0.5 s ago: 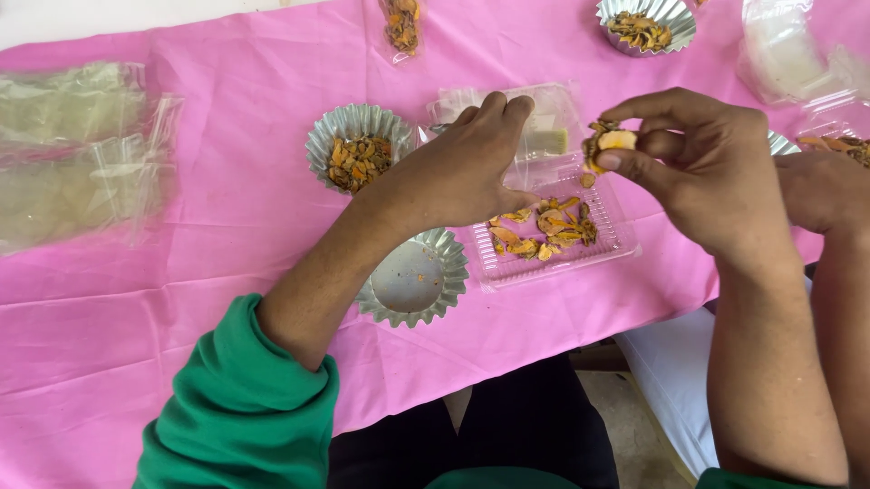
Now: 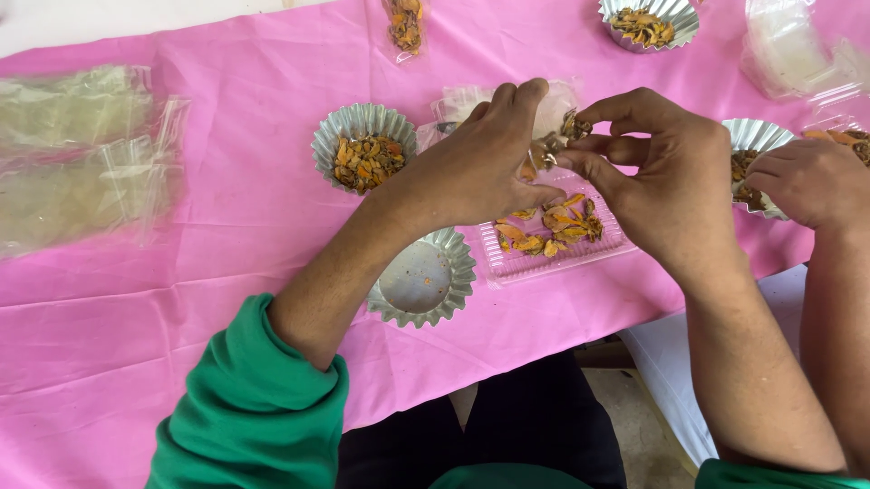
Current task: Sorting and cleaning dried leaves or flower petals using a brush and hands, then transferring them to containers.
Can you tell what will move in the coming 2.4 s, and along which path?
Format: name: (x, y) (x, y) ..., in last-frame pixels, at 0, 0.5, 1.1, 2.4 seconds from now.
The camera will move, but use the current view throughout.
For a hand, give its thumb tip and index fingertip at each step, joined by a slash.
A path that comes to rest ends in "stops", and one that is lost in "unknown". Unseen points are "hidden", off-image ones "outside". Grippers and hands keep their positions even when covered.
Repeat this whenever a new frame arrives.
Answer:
left hand: (561, 204)/(544, 88) (567, 189)/(535, 76) (527, 187)/(517, 74) (524, 211)/(527, 96)
right hand: (562, 162)/(582, 127) (599, 142)/(566, 125) (603, 162)/(593, 151) (558, 243)/(544, 211)

